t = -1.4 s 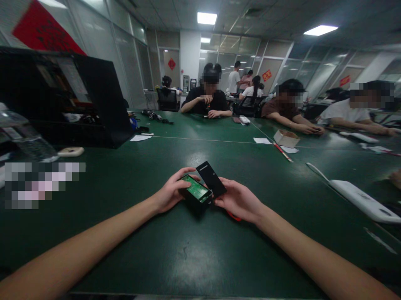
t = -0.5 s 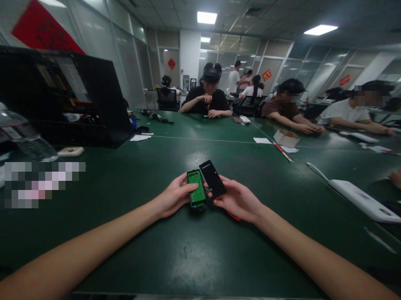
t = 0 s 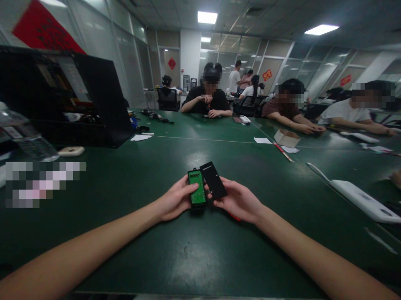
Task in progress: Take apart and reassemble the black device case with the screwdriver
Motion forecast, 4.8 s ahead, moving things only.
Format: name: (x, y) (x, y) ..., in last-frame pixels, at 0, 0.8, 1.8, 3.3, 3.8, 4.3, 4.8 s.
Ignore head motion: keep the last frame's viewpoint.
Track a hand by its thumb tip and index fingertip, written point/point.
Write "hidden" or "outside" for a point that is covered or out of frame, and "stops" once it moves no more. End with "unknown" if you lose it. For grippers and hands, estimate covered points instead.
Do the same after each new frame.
black device case body with green circuit board: (197, 189) (194, 196) (197, 188) (200, 188) (196, 197) (195, 199) (199, 192)
black case cover with slot: (213, 181) (212, 183) (208, 187) (201, 186) (197, 195) (196, 197) (200, 189)
left hand: (200, 184)/(202, 176) (203, 190)/(202, 183) (197, 181)/(200, 171) (203, 184)/(206, 178) (201, 180)/(202, 173) (202, 184)/(203, 174) (205, 195)/(208, 181)
right hand: (222, 184)/(211, 177) (218, 185)/(208, 181) (210, 195)/(207, 180) (204, 196)/(200, 190) (200, 206)/(199, 193) (198, 209)/(197, 196) (201, 200)/(198, 193)

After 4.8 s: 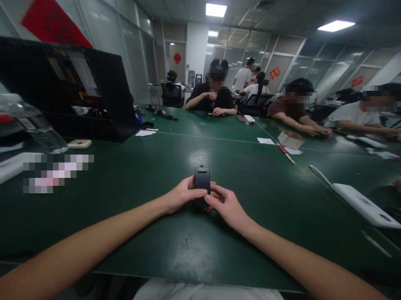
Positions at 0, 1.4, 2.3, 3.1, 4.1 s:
black device case body with green circuit board: (201, 187) (202, 185) (195, 175) stops
black case cover with slot: (202, 185) (204, 183) (196, 173) (196, 173) (200, 175)
orange and black screwdriver: hidden hidden (230, 171) (222, 171) (220, 175)
left hand: (207, 191)/(211, 178) (213, 205)/(212, 184) (205, 186)/(201, 178) (206, 186)/(200, 177) (208, 189)/(203, 178)
right hand: (204, 196)/(200, 189) (207, 192)/(202, 181) (233, 171)/(239, 172) (230, 173)/(225, 170) (218, 176)/(206, 163)

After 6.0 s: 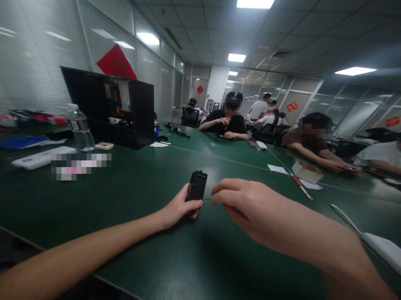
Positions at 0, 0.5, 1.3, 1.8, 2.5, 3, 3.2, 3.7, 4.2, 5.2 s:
black device case body with green circuit board: (195, 191) (191, 189) (185, 183) (188, 185) (187, 182) (187, 182) (188, 183) stops
black case cover with slot: (197, 189) (192, 187) (186, 180) (190, 184) stops
orange and black screwdriver: (209, 200) (215, 204) (211, 197) (209, 193) (210, 194) (211, 195) stops
left hand: (203, 202)/(200, 192) (201, 201)/(194, 190) (189, 182)/(188, 186) (193, 189)/(192, 185) (191, 188)/(192, 176) (191, 187)/(192, 180) (191, 189)/(192, 180) (191, 188)/(192, 178) (190, 191)/(191, 179) (191, 192)/(190, 180)
right hand: (222, 205)/(210, 209) (222, 207)/(221, 213) (205, 201)/(209, 205) (207, 198)/(208, 197) (208, 198)/(208, 195) (208, 198)/(209, 197) (208, 198)/(209, 196) (209, 198)/(209, 194) (209, 197)/(213, 202) (209, 197)/(210, 201)

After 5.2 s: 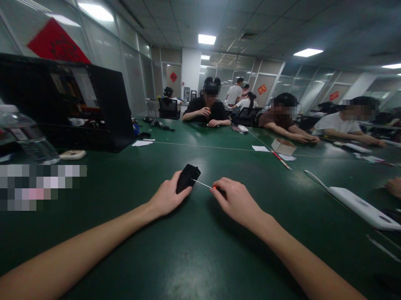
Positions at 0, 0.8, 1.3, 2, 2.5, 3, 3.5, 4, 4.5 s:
black device case body with green circuit board: (188, 180) (189, 180) (188, 181) (193, 189) (198, 204) (195, 202) stops
black case cover with slot: (188, 178) (189, 179) (190, 180) (193, 187) (198, 201) (195, 198) stops
orange and black screwdriver: (213, 188) (213, 187) (211, 190) (208, 188) (206, 187) (233, 189) (231, 192) (224, 197) (219, 198)
left hand: (191, 187)/(187, 174) (190, 184)/(188, 175) (189, 180)/(189, 179) (196, 193)/(191, 170) (202, 212)/(205, 194) (199, 207)/(196, 192) (200, 206)/(198, 194) stops
right hand: (212, 188)/(212, 191) (210, 191)/(211, 189) (208, 192)/(210, 192) (200, 196)/(203, 200) (206, 191)/(210, 201) (230, 189)/(229, 188) (229, 191)/(235, 191) (222, 197)/(226, 200) (213, 199)/(218, 206)

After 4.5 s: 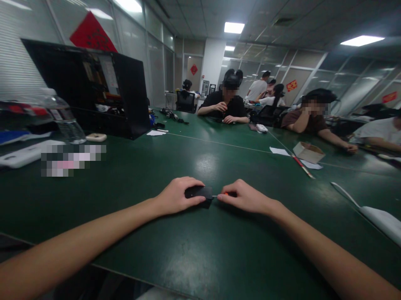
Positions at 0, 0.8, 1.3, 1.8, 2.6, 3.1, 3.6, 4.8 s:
black device case body with green circuit board: (199, 197) (198, 198) (199, 200) (200, 197) (200, 197) (203, 195) (206, 189) (207, 190)
black case cover with slot: (199, 193) (198, 193) (199, 194) (199, 175) (188, 162) (189, 161) (203, 175) (203, 167)
orange and black screwdriver: (223, 195) (212, 187) (213, 189) (222, 185) (206, 176) stops
left hand: (204, 198)/(205, 187) (197, 203)/(204, 187) (194, 202)/(200, 187) (195, 180)/(198, 175) (184, 160)/(195, 164) (185, 162)/(196, 165) (198, 181)/(203, 174) (193, 172)/(201, 172)
right hand: (217, 196)/(223, 204) (216, 192)/(212, 188) (214, 195)/(207, 194) (222, 187)/(222, 180) (212, 210)/(215, 187) (211, 193)/(214, 186) (213, 192)/(216, 183) (216, 193)/(220, 184)

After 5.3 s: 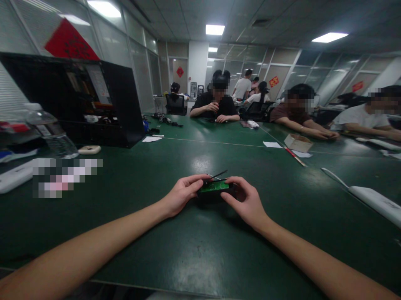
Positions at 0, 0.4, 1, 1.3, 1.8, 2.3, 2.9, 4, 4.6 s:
black device case body with green circuit board: (214, 190) (217, 188) (218, 190) (214, 191) (212, 195) (212, 195) (210, 194) (208, 202) (211, 196)
black case cover with slot: (214, 177) (217, 183) (218, 186) (214, 188) (212, 192) (212, 192) (212, 191) (210, 201) (214, 195)
left hand: (204, 181)/(210, 177) (210, 192)/(212, 179) (203, 179)/(211, 180) (202, 179)/(208, 178) (210, 194)/(211, 182) (208, 182)/(205, 174) (217, 195)/(213, 181) (211, 192)/(215, 181) (221, 211)/(224, 198)
right hand: (222, 193)/(225, 184) (223, 194)/(230, 176) (224, 197)/(225, 181) (221, 190)/(220, 175) (218, 194)/(216, 183) (216, 201)/(209, 192) (215, 205)/(209, 198) (211, 217)/(206, 206) (213, 213)/(207, 202)

